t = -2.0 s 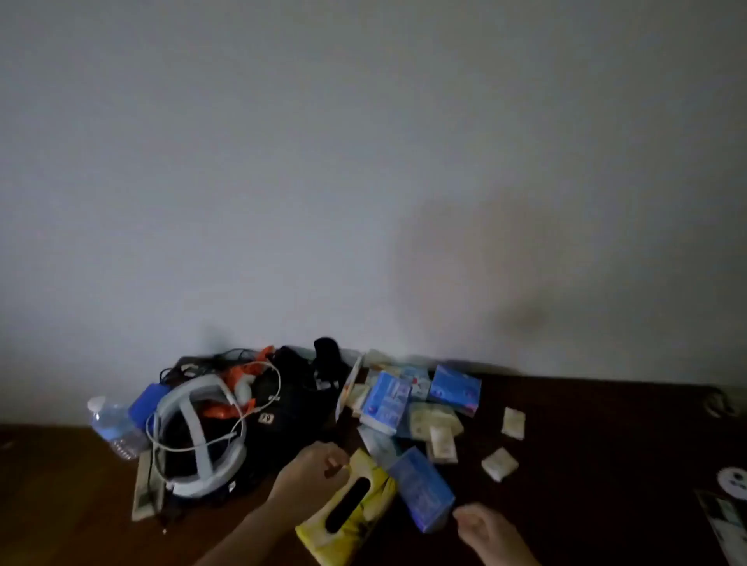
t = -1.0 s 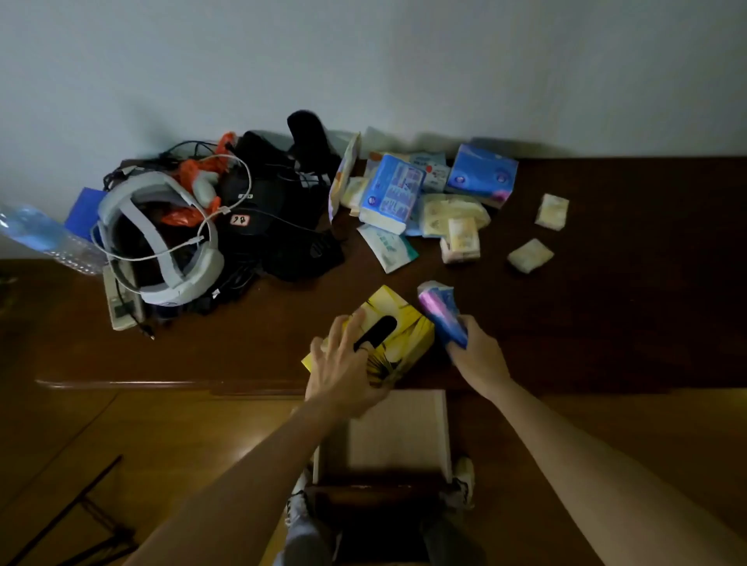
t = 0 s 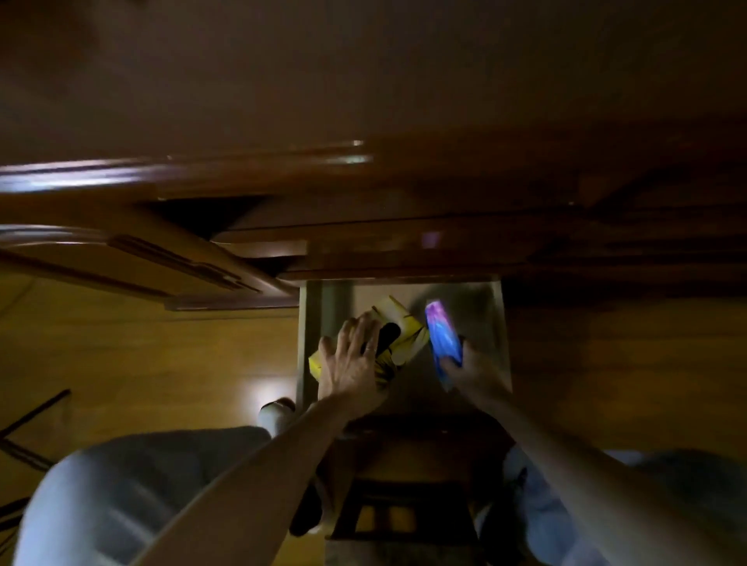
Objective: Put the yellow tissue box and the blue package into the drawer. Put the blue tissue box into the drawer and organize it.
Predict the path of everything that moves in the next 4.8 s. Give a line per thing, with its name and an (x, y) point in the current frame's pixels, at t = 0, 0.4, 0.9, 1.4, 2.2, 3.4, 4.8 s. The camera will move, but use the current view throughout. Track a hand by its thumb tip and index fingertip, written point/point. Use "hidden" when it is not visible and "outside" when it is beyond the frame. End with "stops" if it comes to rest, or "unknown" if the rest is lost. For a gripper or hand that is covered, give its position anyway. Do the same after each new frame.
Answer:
yellow tissue box: (373, 344) (373, 343) (369, 367) (350, 362) (340, 374) (314, 483) (314, 483)
crumpled soft blue tissue package: (444, 338) (438, 335) (429, 381) (438, 378) (424, 391) (385, 421) (385, 421)
left hand: (399, 386)/(376, 319) (400, 376)/(368, 327) (387, 397)/(363, 345) (388, 369)/(378, 327) (378, 364)/(351, 329) (318, 322)/(327, 297) outside
right hand: (443, 354)/(450, 350) (437, 341)/(451, 332) (441, 366)/(447, 322) (449, 356)/(451, 325) (429, 357)/(429, 346) (405, 302)/(385, 275) outside

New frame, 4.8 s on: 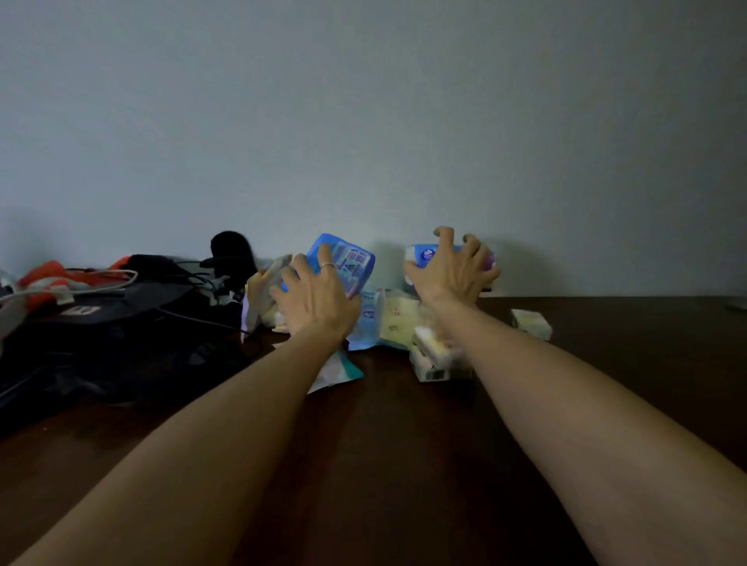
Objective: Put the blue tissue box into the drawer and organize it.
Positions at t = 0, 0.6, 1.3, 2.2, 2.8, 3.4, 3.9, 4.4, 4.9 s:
blue rectangular tissue pack: (340, 266) outside outside outside outside outside outside outside outside
blue rectangular tissue pack: (444, 261) hidden hidden outside outside outside outside outside outside
left hand: (358, 291)/(320, 246) outside/(61, 541) outside outside outside outside outside outside outside
right hand: (406, 263)/(437, 240) outside/(596, 472) outside outside outside outside outside outside outside

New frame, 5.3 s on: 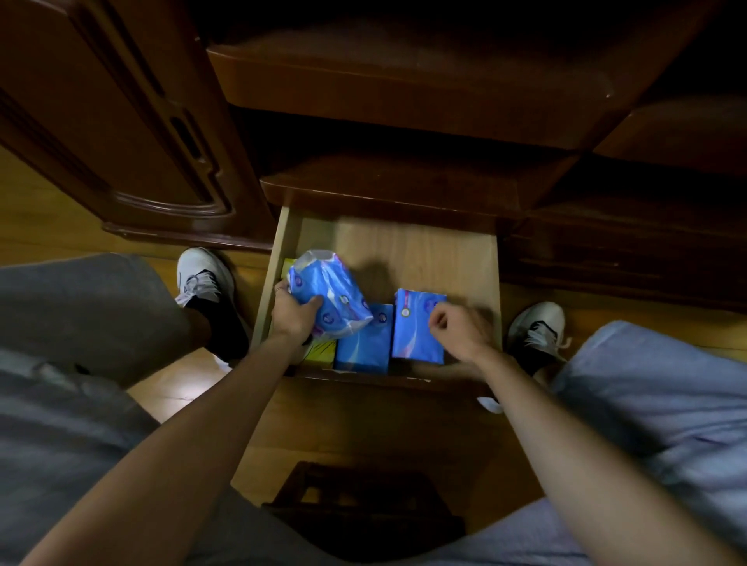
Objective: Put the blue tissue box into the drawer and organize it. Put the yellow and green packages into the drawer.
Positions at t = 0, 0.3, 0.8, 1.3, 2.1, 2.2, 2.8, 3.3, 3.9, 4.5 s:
crumpled soft blue tissue package: (329, 294) (332, 295) (382, 293) (477, 336) (473, 359) (491, 353) stops
blue rectangular tissue pack: (419, 326) (415, 340) (424, 351) stops
left hand: (319, 297)/(296, 282) (318, 298)/(297, 283) (374, 290)/(361, 274) (404, 320)/(413, 297) (398, 332)/(425, 300) (406, 295)/(425, 259) outside outside outside outside
right hand: (434, 328)/(431, 325) (405, 339)/(421, 306) (419, 303)/(421, 280) (482, 329)/(494, 290) (457, 321)/(469, 303) (460, 289)/(469, 276) outside outside outside outside

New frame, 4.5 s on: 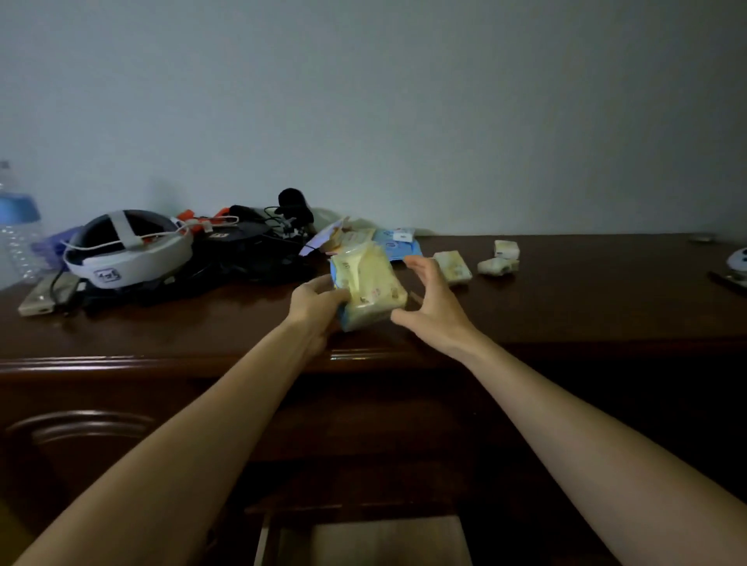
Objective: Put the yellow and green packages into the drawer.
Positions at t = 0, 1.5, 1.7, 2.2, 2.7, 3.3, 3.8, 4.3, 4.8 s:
pale yellow soft package: (368, 284) outside outside outside outside outside outside outside outside
green and white wipes packet: hidden (489, 561) outside outside outside outside outside outside outside
left hand: (348, 299)/(339, 280) (394, 560)/outside outside outside outside outside outside outside outside
right hand: (390, 312)/(402, 260) outside outside outside outside outside outside outside outside

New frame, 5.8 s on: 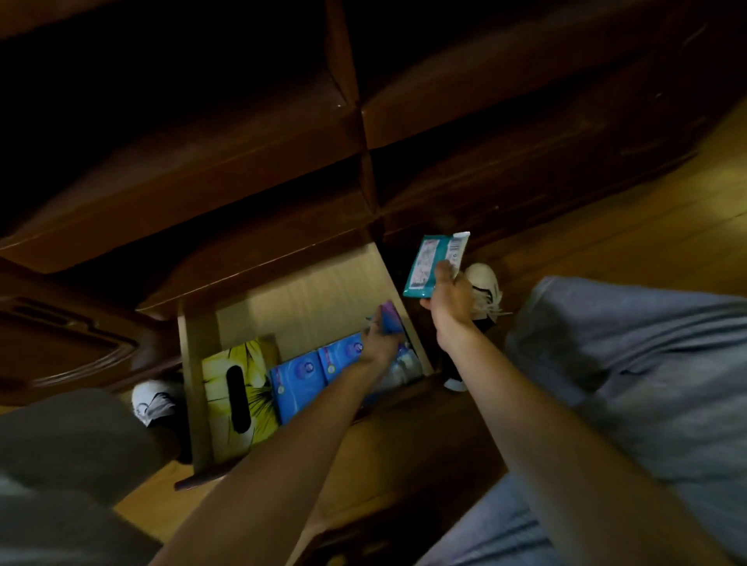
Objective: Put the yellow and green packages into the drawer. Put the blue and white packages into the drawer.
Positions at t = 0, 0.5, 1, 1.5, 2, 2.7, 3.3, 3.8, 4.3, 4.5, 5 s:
crumpled soft blue tissue package: (393, 327) (394, 327) (399, 344) (400, 347) (390, 360) stops
pale yellow soft package: (396, 366) (393, 360) (389, 365) (389, 366) (377, 354) (372, 370) stops
green and white wipes packet: (435, 265) (416, 292) (422, 296) (418, 297) (418, 297) (357, 299) (264, 322) (300, 335) (275, 347) stops
left hand: (402, 342)/(377, 306) (415, 362)/(400, 324) (399, 363)/(389, 312) (402, 356)/(388, 320) (394, 376)/(379, 315) (319, 322)/(304, 300) (234, 353)/(230, 337) (247, 380)/(239, 358) (197, 337)/(194, 313) outside outside
right hand: (443, 265)/(441, 265) (420, 292)/(425, 298) (426, 298)/(432, 301) (424, 298)/(429, 300) (422, 300)/(428, 301) (366, 303)/(373, 289) (291, 312)/(283, 303) (326, 331)/(311, 334) (273, 301)/(259, 299) (163, 161)/(128, 168) outside

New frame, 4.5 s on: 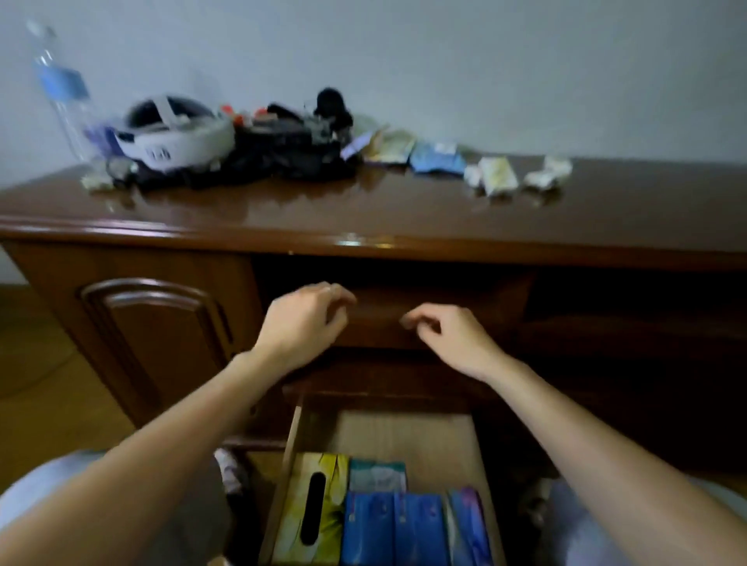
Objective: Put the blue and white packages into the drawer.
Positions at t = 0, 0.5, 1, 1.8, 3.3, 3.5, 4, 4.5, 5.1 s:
green and white wipes packet: (377, 476) (377, 476) (377, 476) (377, 476) (377, 476) (377, 476) (377, 476) (366, 474) (367, 441)
light blue flat wipes pack: (438, 160) (438, 160) (436, 153) (431, 184) (396, 460) (372, 442) (352, 426) stops
white and cream flat wipes pack: (390, 147) (390, 147) (393, 149) (388, 212) (317, 459) (289, 468) (278, 474) (283, 471) (284, 471)
left hand: (344, 306)/(353, 296) (372, 167)/(374, 154) (410, 167)/(396, 160) (376, 238)/(397, 219) (328, 461)/(312, 462) (297, 467)/(281, 469) (284, 473)/(269, 471) (288, 465)/(270, 472) (291, 464)/(273, 469)
right hand: (420, 325)/(400, 321) (424, 195)/(433, 189) (416, 170)/(426, 169) (470, 207)/(476, 124) (409, 450)/(409, 452) (384, 434)/(387, 436) (355, 421)/(353, 437) (368, 474)/(368, 456) (374, 443)/(375, 423)

